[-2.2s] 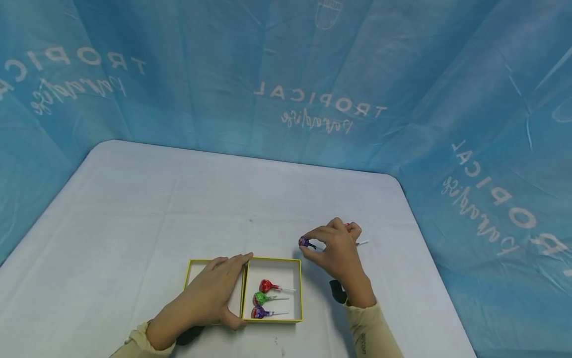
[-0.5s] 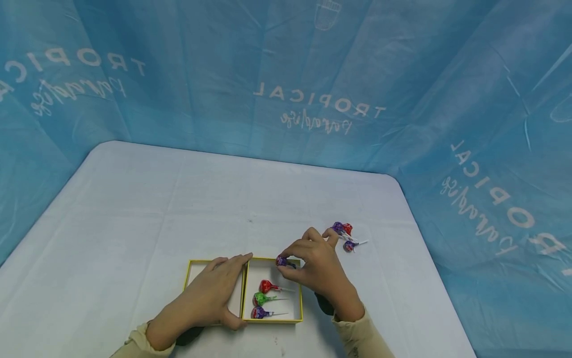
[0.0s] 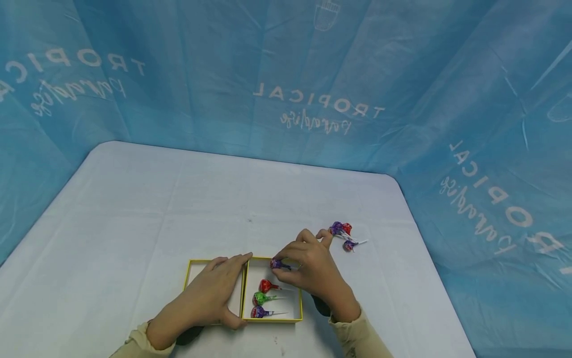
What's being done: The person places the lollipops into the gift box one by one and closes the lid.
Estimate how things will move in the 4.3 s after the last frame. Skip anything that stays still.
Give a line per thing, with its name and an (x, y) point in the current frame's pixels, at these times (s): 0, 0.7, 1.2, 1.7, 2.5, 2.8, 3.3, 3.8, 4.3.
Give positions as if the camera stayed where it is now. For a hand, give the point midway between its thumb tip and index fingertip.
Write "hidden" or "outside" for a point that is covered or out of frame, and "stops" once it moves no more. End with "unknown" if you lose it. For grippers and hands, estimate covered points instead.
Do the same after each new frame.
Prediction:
purple lollipop: (278, 265) (271, 267) (270, 271) (268, 272) stops
right hand: (275, 266) (269, 270) (267, 273) (268, 276) stops

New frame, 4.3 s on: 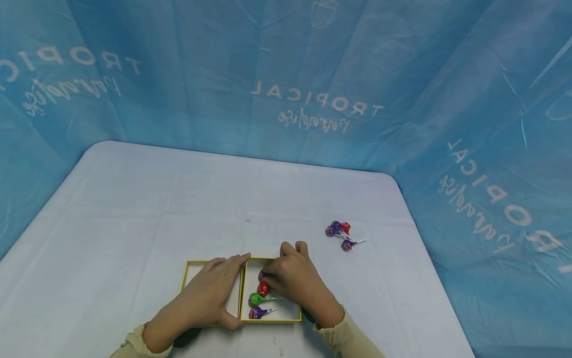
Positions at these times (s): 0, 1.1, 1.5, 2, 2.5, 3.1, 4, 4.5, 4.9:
right hand: (262, 277) (272, 269) (287, 267) (318, 249) (334, 243) (343, 244) (347, 245) stops

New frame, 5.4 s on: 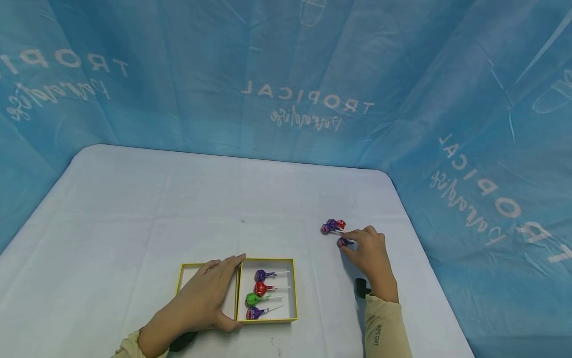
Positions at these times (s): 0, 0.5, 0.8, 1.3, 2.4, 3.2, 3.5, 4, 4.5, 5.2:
purple lollipop: (342, 242) (341, 240) (336, 237) (324, 239) (272, 279) (261, 300) (260, 307) stops
right hand: (343, 243) (340, 242) (336, 238) (323, 239) (271, 281) (256, 306) (258, 312) stops

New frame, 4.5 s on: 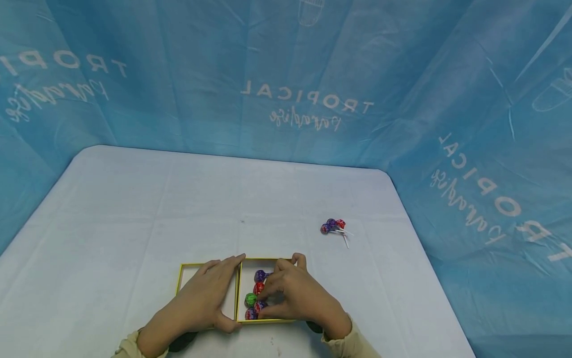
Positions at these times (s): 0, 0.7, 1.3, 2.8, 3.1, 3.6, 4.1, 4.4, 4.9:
right hand: (258, 313) (258, 313) (258, 313) (303, 244) (313, 233) (323, 227) stops

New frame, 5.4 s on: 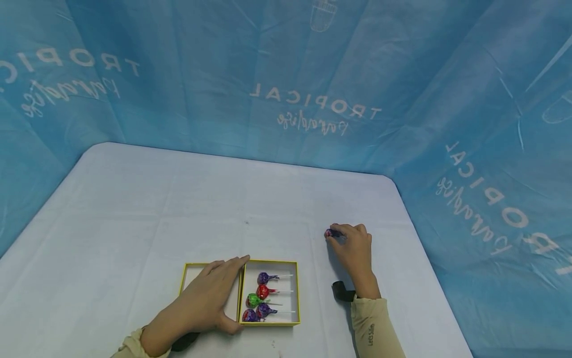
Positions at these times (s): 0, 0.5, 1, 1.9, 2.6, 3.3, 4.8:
purple lollipop: (330, 233) (329, 233) (328, 234) (321, 237) (312, 241) (300, 249) (278, 272)
right hand: (330, 233) (330, 234) (329, 235) (321, 238) (311, 242) (299, 251) (275, 275)

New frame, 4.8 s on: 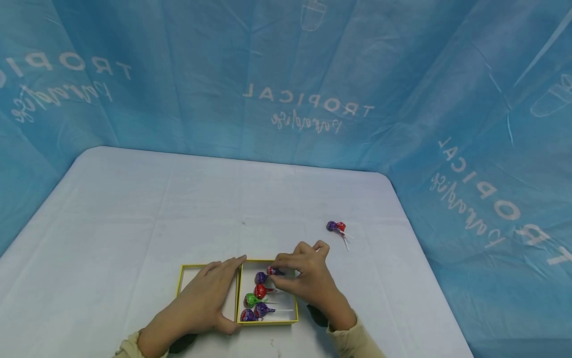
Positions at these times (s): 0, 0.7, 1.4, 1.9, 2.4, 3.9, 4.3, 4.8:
purple lollipop: (273, 271) (258, 289) (259, 299) stops
right hand: (271, 274) (257, 291) (254, 303) (255, 305) (254, 302) (256, 301) (262, 291) (266, 281)

